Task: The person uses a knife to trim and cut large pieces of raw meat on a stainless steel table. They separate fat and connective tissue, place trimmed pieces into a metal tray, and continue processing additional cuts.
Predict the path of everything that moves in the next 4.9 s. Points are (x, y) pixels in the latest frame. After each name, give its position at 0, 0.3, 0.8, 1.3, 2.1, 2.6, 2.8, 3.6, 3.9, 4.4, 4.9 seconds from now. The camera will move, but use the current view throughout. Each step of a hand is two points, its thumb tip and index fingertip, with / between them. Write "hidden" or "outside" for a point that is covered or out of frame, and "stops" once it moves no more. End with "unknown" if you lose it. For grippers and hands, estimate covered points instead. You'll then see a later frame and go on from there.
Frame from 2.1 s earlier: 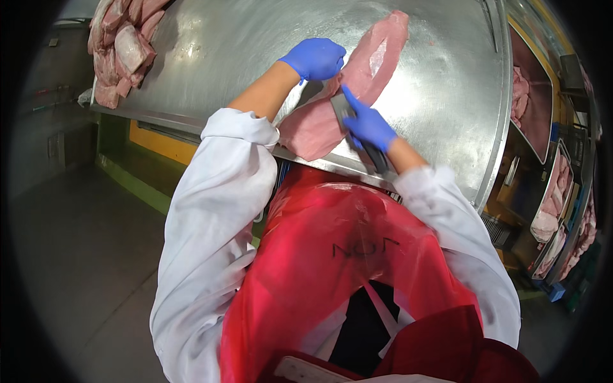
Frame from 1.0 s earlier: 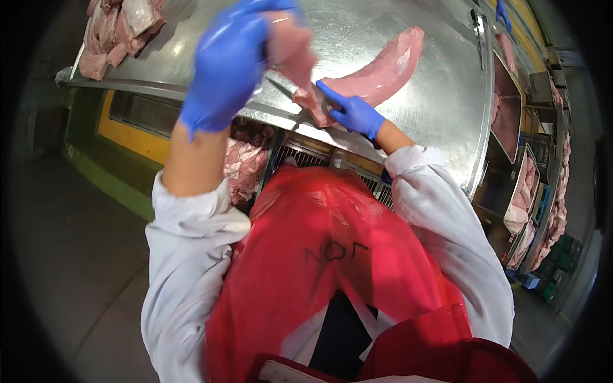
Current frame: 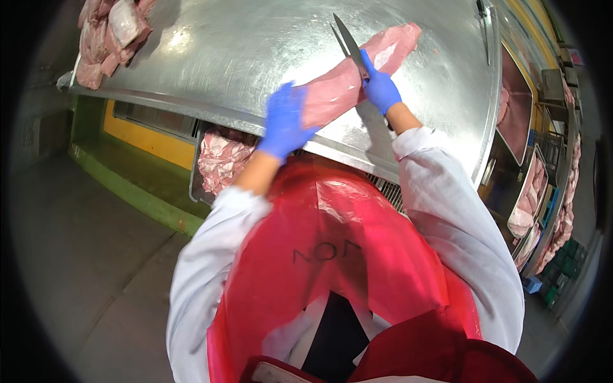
large black-handled knife: (360, 63) (372, 126) (428, 162) (451, 169) (394, 106) (396, 107) (395, 100) (394, 103) (388, 101) (423, 117) (438, 139)
pink pork loin with a white patch: (347, 81) (364, 74) (404, 71) (443, 74) hidden hidden hidden hidden hidden hidden hidden
short pink pork loin piece: hidden (318, 75) (497, 65) hidden hidden hidden hidden hidden hidden hidden hidden
long pork loin with white fat cap: (125, 23) (125, 23) (125, 23) (125, 23) (124, 13) (134, 4) (129, 10) (188, 4) (238, 33) (342, 46) (344, 41)
left hand: (314, 125)/(303, 88) (321, 83)/(305, 62) (456, 39)/(438, 13) (449, 60)/(441, 60) (141, 28)/(113, 38) (157, 12)/(138, 25) (144, 13)/(141, 22) (217, 25)/(199, 37) (256, 95)/(232, 83) (345, 54)/(327, 22) (338, 17)/(340, 10)
right hand: (367, 81)/(363, 52) (381, 144)/(380, 114) (428, 182)/(440, 157) (442, 184)/(458, 172) (391, 122)/(402, 99) (390, 122)/(404, 103) (390, 115)/(402, 94) (388, 117)/(405, 99) (383, 113)/(399, 97) (418, 129)/(432, 116) (431, 148)/(445, 136)

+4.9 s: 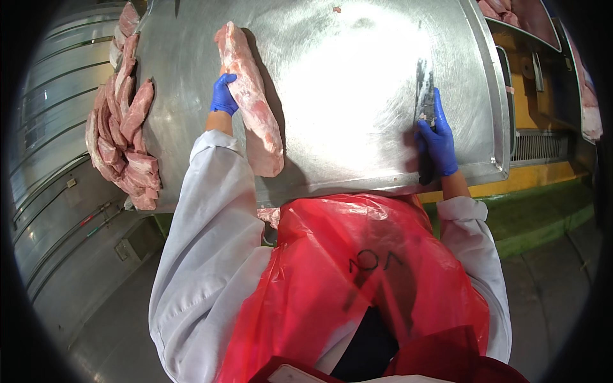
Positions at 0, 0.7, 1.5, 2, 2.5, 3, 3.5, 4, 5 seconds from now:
large black-handled knife: (425, 105) (477, 111) (450, 103) (368, 39) (346, 64) (341, 49) (352, 140) (441, 196) (480, 168)
long pork loin with white fat cap: (251, 98) (313, 70) (292, 73) (354, 88) (340, 83) (320, 75) (268, 144) (269, 111) (305, 124)
left hand: (234, 78)/(237, 59) (302, 118)/(332, 103) (271, 37)/(274, 31) (323, 51)/(304, 18) (325, 48)/(313, 15) (323, 78)/(300, 39) (323, 68)/(300, 35) (302, 66)/(276, 47) (277, 113)/(288, 101)
right hand: (420, 124)/(434, 94) (467, 128)/(486, 106) (445, 115)/(463, 90) (364, 45)/(375, 21) (349, 83)/(356, 49) (336, 51)/(338, 21) (354, 153)/(355, 114) (434, 217)/(453, 180) (477, 187)/(491, 154)

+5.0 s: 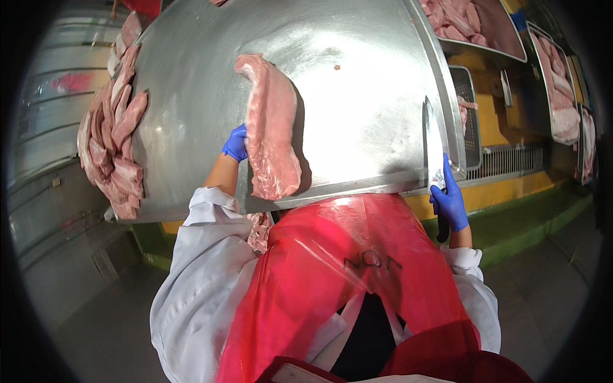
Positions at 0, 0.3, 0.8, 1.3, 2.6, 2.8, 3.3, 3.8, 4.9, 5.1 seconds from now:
large black-handled knife: (436, 170) (421, 143) (382, 118) (290, 69) (284, 86) (274, 88) (301, 123) (281, 112) (311, 202) (276, 196)
long pork loin with white fat cap: (271, 126) (270, 131) (282, 129) (280, 133) (266, 131) (266, 134) (260, 137) (273, 136) (254, 158) (254, 158)
ragged strip of pink meat: hidden hidden hidden (254, 69) (229, 91) (242, 81) (232, 97) (233, 154) (218, 203) (206, 226)
left hand: (252, 127)/(262, 118) (256, 87)/(241, 90) (264, 85)/(259, 88) (256, 69)/(254, 68) (219, 88)/(220, 85) (234, 71)/(235, 68) (205, 79)/(207, 75) (259, 146)/(257, 131) (200, 199)/(200, 186) (188, 221)/(183, 207)
right hand: (434, 188)/(446, 156) (421, 163)/(429, 127) (387, 134)/(389, 99) (291, 77)/(293, 48) (300, 93)/(278, 73) (276, 93)/(259, 75) (309, 126)/(285, 111) (283, 121)/(274, 94) (320, 205)/(292, 189) (287, 199)/(264, 184)

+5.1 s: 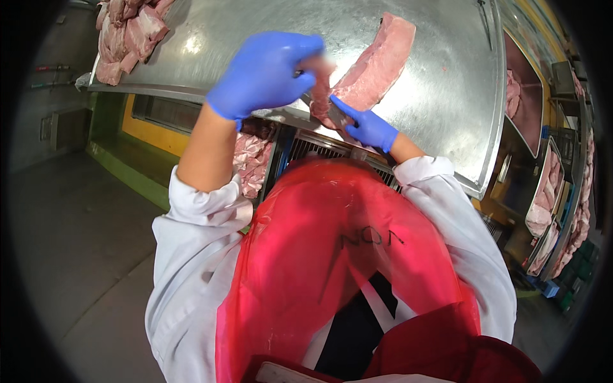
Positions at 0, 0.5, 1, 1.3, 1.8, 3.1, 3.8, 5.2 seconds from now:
large black-handled knife: (345, 124) (352, 93) (399, 128) (340, 105) (349, 148) (442, 74) (342, 47) (425, 96)
long pork loin with white fat cap: (375, 71) (375, 71) (359, 74) (360, 69) (336, 78) (394, 81) (389, 74) (392, 75)
ragged strip of pink meat: (321, 88) (191, 153) hidden hidden hidden hidden hidden hidden
left hand: (300, 67)/(310, 49) (172, 163)/(172, 155) (336, 106)/(328, 95) (325, 97)/(325, 96) (309, 96)/(309, 95) (351, 60)/(348, 64) (345, 61)/(344, 66) (345, 50)/(344, 50)
right hand: (354, 133)/(340, 106) (357, 109)/(357, 81) (401, 158)/(405, 121) (341, 116)/(348, 90) (355, 153)/(344, 122) (438, 80)/(449, 60) (365, 61)/(346, 40) (442, 104)/(417, 86)

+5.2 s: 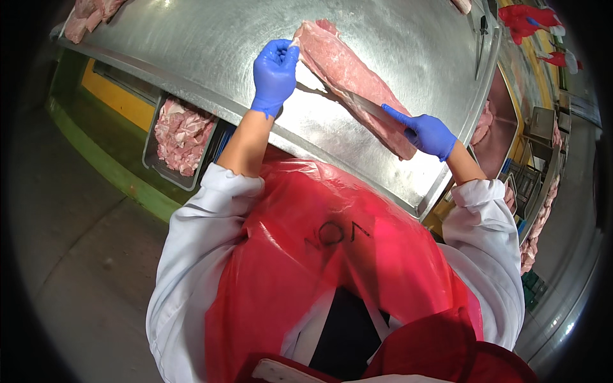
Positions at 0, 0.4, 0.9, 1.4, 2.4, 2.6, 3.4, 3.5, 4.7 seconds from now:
large black-handled knife: (383, 115) (390, 140) (403, 158) (369, 127) (406, 193) (408, 205) (374, 44) (372, 44) (392, 82)
long pork loin with white fat cap: (354, 84) (354, 84) (354, 84) (354, 84) (354, 84) (354, 84) (354, 84) (354, 84) (389, 71)
thin strip of fat and sinew: (306, 63) (305, 85) (283, 84) (268, 91) (489, 207) (454, 205) hidden hidden hidden
left hand: (301, 47)/(301, 47) (260, 63)/(260, 60) (228, 74)/(230, 73) (211, 83)/(212, 78) (508, 214)/(521, 200) (413, 116)/(426, 89) (289, 54)/(274, 42) (287, 57)/(274, 45) (373, 95)/(368, 100)
right hand: (400, 127)/(378, 102) (409, 148)/(388, 127) (423, 172)/(407, 151) (385, 143)/(367, 117) (397, 208)/(419, 193) (394, 221)/(418, 209) (380, 65)/(378, 35) (380, 64)/(376, 34) (400, 117)/(404, 85)

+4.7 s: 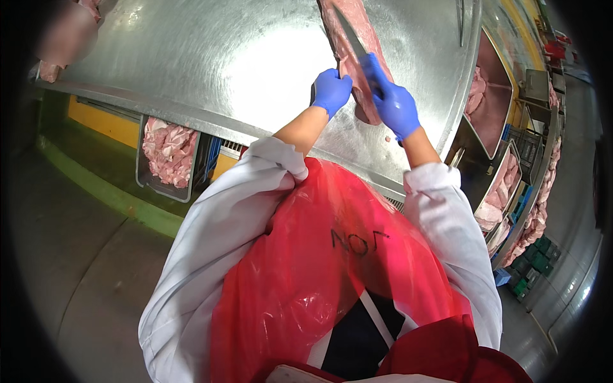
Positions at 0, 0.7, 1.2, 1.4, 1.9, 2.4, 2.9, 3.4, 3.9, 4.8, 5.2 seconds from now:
large black-handled knife: (364, 59) (381, 136) (409, 97) (384, 94) (361, 103) (389, 158) (353, 134) (358, 64) (415, 87) (415, 97) (373, 35)
long pork loin with white fat cap: (356, 48) (364, 68) (364, 68) (364, 68) (364, 68) (364, 68) (364, 68) (364, 68) (342, 33) (388, 41) (393, 49)
small fatty meat trimming: hidden (346, 94) (368, 118) (362, 115) (376, 130) (357, 143) (369, 179) (133, 156) hidden hidden hidden
left hand: (348, 76)/(344, 82) (322, 72)/(321, 75) (356, 106)/(349, 102) (351, 105)/(345, 107) (369, 121)/(361, 121) (344, 155)/(343, 153) (366, 184)/(364, 185) (118, 189)/(120, 195) (301, 62)/(278, 21) (353, 34)/(348, 28) (341, 28)/(335, 18)
right hand: (380, 95)/(377, 60) (399, 165)/(388, 135) (408, 118)/(419, 91) (392, 117)/(391, 87) (392, 139)/(378, 112) (407, 185)/(397, 160) (372, 164)/(363, 136) (348, 84)/(361, 56) (403, 96)/(424, 84) (405, 106)/(425, 96) (367, 53)/(384, 30)

